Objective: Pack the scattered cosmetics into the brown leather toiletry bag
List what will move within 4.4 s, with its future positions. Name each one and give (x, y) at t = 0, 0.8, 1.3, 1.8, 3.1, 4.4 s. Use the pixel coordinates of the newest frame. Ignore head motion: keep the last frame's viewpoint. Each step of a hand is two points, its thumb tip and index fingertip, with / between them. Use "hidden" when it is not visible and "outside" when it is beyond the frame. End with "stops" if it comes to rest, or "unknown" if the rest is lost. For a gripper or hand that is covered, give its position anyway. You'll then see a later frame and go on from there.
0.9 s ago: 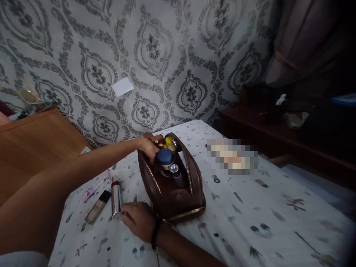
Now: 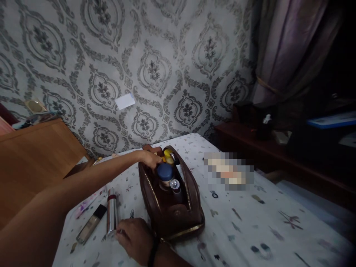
pink lip gloss tube: hidden (157, 145) (162, 153) (155, 153) hidden hidden
left hand: (153, 173)/(156, 172) (151, 141)/(153, 140) (157, 152)/(160, 150) (150, 153)/(153, 152) (155, 164)/(161, 159) (153, 164)/(158, 160)

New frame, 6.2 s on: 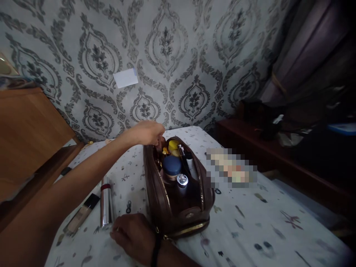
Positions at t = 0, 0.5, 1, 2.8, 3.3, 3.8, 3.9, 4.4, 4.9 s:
pink lip gloss tube: (160, 144) (160, 138) (181, 129) (178, 131) (176, 132) (171, 139) (170, 140) (168, 143) (167, 144)
left hand: (154, 143)/(156, 141) (158, 135)/(156, 134) (169, 140)/(172, 132) (165, 155)/(166, 153) (161, 155)/(166, 154) (162, 157)/(162, 152) (161, 154)/(162, 149) (161, 154)/(161, 153) (161, 155)/(162, 155)
right hand: (110, 236)/(111, 236) (166, 176)/(158, 169) (184, 135)/(186, 131) (179, 129)/(187, 129) (176, 130)/(184, 130) unknown

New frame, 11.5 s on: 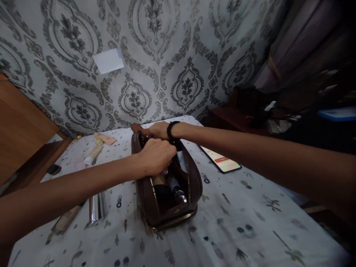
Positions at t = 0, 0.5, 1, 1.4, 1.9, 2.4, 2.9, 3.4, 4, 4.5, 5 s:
pink lip gloss tube: hidden hidden hidden hidden (162, 115) (217, 142) (222, 156) (225, 157) (228, 156) (231, 140) (207, 127)
peach jar with blue lid: (161, 188) (161, 188) (161, 188) (161, 188) (161, 188) (161, 188) (166, 192) (167, 188) (160, 143) (189, 126) (181, 132)
left hand: (168, 158)/(165, 158) (167, 157)/(164, 156) (157, 147)/(156, 148) (148, 141)/(149, 143) (156, 157)/(152, 151) (163, 169)/(154, 159) (160, 193)/(156, 187) (163, 191)/(160, 185) (159, 138)/(155, 137) (184, 120)/(178, 127) (175, 122)/(171, 130)
right hand: (152, 140)/(153, 140) (153, 139)/(152, 140) (156, 143)/(150, 139) (156, 144)/(154, 140) (165, 110)/(171, 113) (231, 142)/(231, 143) (232, 156)/(230, 158) (238, 157)/(233, 159) (240, 156)/(233, 159) (221, 128)/(236, 125) (180, 147)/(177, 120)

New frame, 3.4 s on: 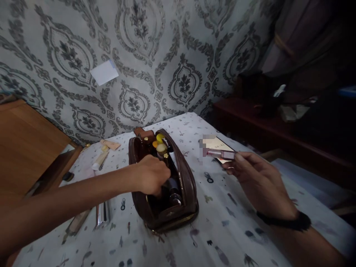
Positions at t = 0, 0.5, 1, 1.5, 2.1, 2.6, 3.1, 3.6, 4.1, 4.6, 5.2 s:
pink lip gloss tube: (221, 154) (224, 153) (219, 137) (181, 127) (200, 141) (218, 154) hidden hidden hidden hidden hidden
peach jar with blue lid: (162, 190) (152, 146) (169, 128) (163, 135) (182, 128) (189, 136) (155, 150) (147, 147) (144, 155) (149, 159) (154, 164)
small pale green jar with dark lid: (154, 166) (154, 166) (154, 166) (154, 166) (154, 166) (156, 168) (138, 125) (129, 124) (114, 130) (115, 142) (126, 137)
left hand: (159, 193)/(154, 187) (147, 142)/(148, 140) (160, 123)/(162, 129) (151, 126)/(155, 133) (155, 164)/(152, 157) (159, 174)/(153, 162) (142, 135)/(132, 130) (127, 125)/(130, 123) (111, 130)/(116, 131) (111, 145)/(117, 141) (123, 142)/(128, 132)
right hand: (233, 154)/(231, 156) (234, 152)/(231, 156) (209, 125)/(219, 121) (156, 150)/(158, 122) (175, 129)/(176, 120) (188, 133)/(187, 128) (144, 150)/(155, 141) (135, 155)/(139, 137) (145, 169)/(141, 153) (151, 171)/(146, 163) (153, 146)/(152, 144)

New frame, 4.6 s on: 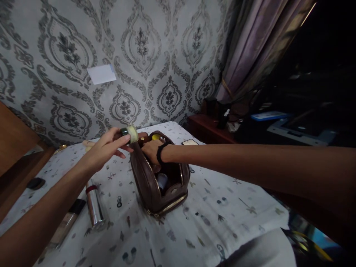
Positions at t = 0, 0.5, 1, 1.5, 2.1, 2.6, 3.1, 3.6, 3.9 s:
pink lip gloss tube: hidden hidden (211, 154) (211, 162) (212, 166) stops
small pale green jar with dark lid: (130, 135) (138, 132) (148, 143) hidden hidden hidden hidden hidden (154, 147)
left hand: (134, 135)/(131, 135) (142, 134)/(139, 128) (145, 147)/(150, 140) (146, 150)/(151, 145) (145, 150)/(148, 150) (144, 150)/(150, 147) (145, 150)/(150, 148) (150, 149)/(152, 153) (157, 177)/(168, 192)
right hand: (152, 164)/(146, 158) (161, 140)/(158, 140) (196, 145)/(194, 148) (199, 155)/(197, 160) (200, 160)/(198, 164) stops

